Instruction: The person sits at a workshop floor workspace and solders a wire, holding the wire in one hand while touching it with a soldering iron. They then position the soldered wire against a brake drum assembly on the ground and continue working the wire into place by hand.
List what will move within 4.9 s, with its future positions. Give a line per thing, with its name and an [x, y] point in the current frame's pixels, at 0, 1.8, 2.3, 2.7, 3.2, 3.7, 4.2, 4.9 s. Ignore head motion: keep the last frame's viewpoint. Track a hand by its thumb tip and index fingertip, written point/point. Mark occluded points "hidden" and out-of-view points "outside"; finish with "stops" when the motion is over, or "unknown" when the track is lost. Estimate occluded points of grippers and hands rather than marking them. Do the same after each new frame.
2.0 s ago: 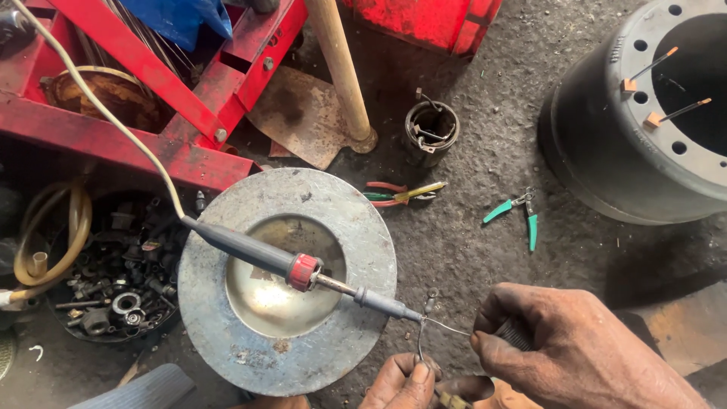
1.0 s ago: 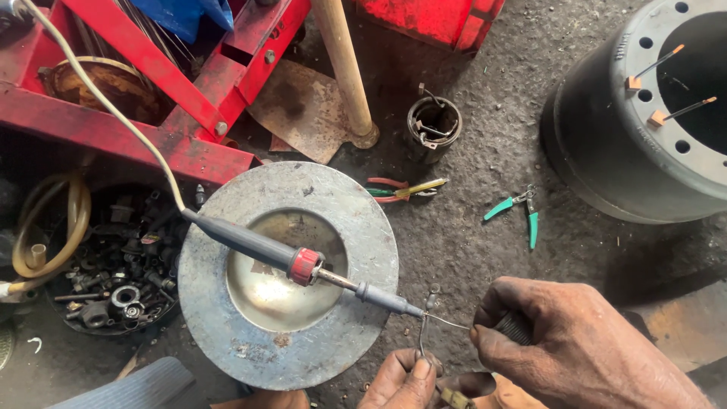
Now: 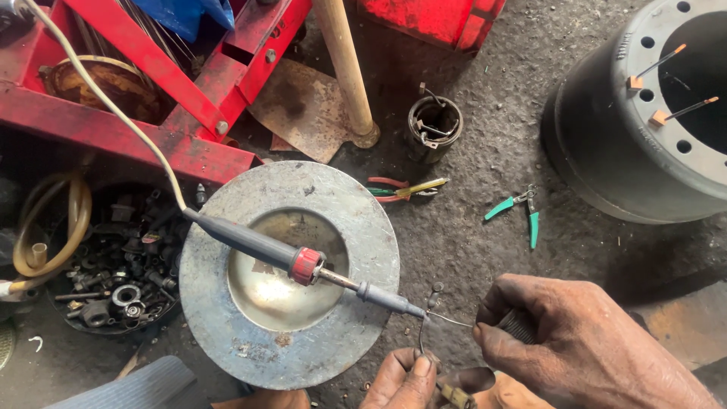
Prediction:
small spool of solder wire: [516, 325] [547, 328] [533, 314] [562, 301] [540, 318] [527, 315] [526, 314] [539, 307]
thin black wire with ring terminal: [421, 334] hidden hidden hidden [387, 295] [393, 296] [409, 305] [422, 309]
right hand: [483, 344]/[490, 346] [498, 329]/[511, 353] [477, 307]/[514, 348] [524, 314]/[522, 295] [508, 325]/[507, 321] [494, 321]/[492, 322] [488, 318]/[486, 315] [503, 318]/[503, 314]

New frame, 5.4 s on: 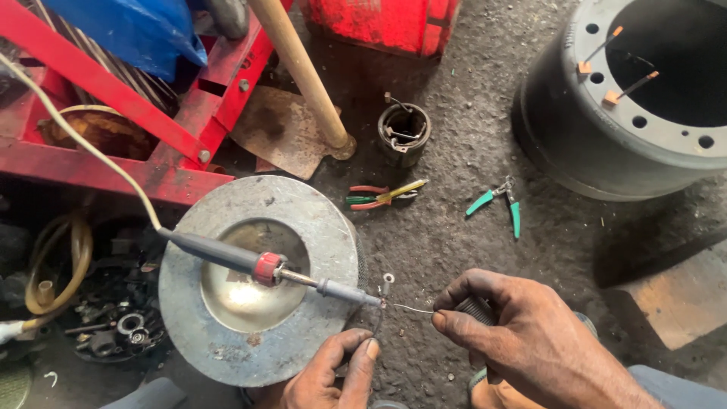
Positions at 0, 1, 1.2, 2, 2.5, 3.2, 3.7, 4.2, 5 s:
small spool of solder wire: [474, 311] [450, 319] [449, 319] [442, 317] [442, 316] [437, 313] [437, 313] [430, 316] [414, 284]
right hand: [440, 323]/[448, 323] [423, 332]/[427, 317] [423, 333]/[426, 316] [416, 333]/[422, 317] [417, 332]/[421, 317] [413, 330]/[422, 315] [413, 330]/[421, 316] [417, 335]/[418, 315] [434, 328]/[399, 296]

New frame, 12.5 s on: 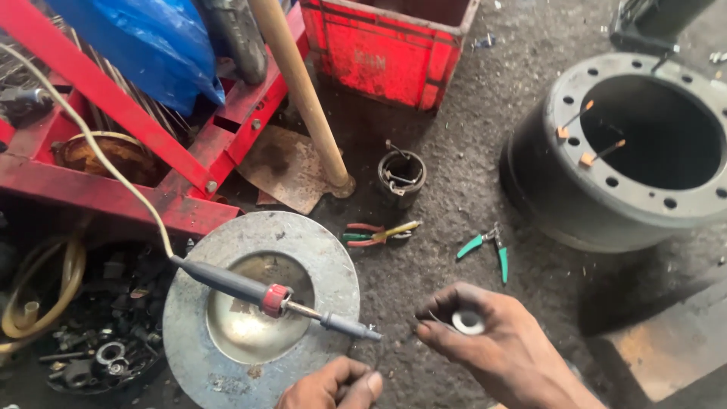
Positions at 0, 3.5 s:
soldering iron with grey handle and red collar: [275, 300] [33, 253]

